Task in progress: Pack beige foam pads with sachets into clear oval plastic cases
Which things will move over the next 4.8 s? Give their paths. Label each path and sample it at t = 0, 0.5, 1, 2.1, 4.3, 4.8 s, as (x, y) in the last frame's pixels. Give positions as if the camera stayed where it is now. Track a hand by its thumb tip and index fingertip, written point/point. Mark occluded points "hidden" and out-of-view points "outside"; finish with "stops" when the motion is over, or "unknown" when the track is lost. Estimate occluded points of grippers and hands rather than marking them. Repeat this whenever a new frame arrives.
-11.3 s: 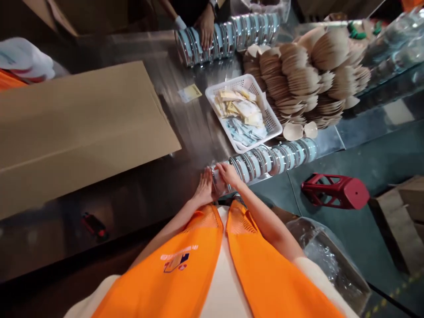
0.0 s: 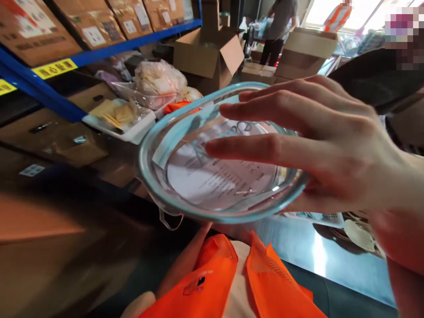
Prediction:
stack of clear oval plastic cases: (222, 159) (289, 242) (268, 237) (290, 245) stops
beige foam pad: (363, 237) (363, 237) (363, 237) outside hidden hidden

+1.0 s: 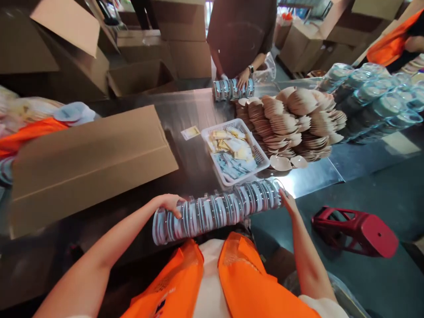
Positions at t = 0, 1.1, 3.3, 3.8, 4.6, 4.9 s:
stack of clear oval plastic cases: (219, 211) (237, 204) stops
beige foam pad: (288, 163) (311, 157) hidden hidden (322, 207) (310, 198)
small sachet: hidden hidden hidden hidden (310, 198) (303, 191)
left hand: (177, 219)/(186, 207) (246, 158)/(245, 161) outside outside (286, 196)/(286, 190) (287, 196)/(288, 183)
right hand: (278, 188)/(277, 189) (318, 163)/(307, 162) unknown

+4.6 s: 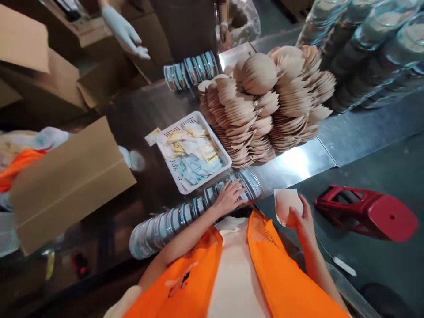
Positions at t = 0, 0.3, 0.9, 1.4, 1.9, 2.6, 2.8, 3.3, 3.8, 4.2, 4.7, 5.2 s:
beige foam pad: (289, 207) (271, 198) (264, 195) hidden hidden hidden hidden hidden hidden hidden hidden hidden
beige foam pad: hidden hidden hidden hidden hidden (248, 184) (251, 189) (266, 210) (256, 196) hidden hidden hidden
beige foam pad: hidden hidden hidden hidden hidden hidden hidden hidden hidden hidden (248, 126) (261, 133)
small sachet: (278, 194) (266, 189) hidden hidden hidden hidden hidden hidden hidden hidden hidden hidden
small sachet: hidden hidden hidden hidden (203, 162) (231, 173) (249, 186) (254, 208) hidden hidden hidden hidden
left hand: (244, 198)/(246, 189) (253, 194)/(254, 178) (252, 194)/(251, 187) (252, 192)/(252, 186) (213, 167)/(213, 163) (225, 165)/(227, 167) (247, 173)/(246, 172) (243, 194)/(248, 191) (238, 198)/(238, 195) (239, 196)/(239, 195) (238, 190)/(238, 181) (205, 156)/(211, 152)
right hand: (288, 203)/(295, 193) (271, 203)/(275, 191) (263, 201)/(264, 187) (265, 181)/(264, 174) unknown

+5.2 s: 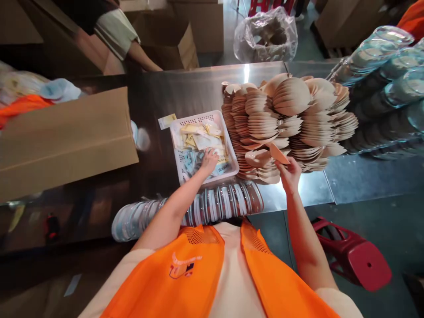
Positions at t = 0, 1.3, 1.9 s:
beige foam pad: (278, 155) (237, 186) (253, 220)
small sachet: (209, 154) (227, 183) (242, 214)
left hand: (215, 158)/(221, 156) (228, 174)/(229, 173) (223, 217)/(226, 203)
right hand: (272, 162)/(274, 162) (237, 185)/(242, 179) (255, 218)/(264, 209)

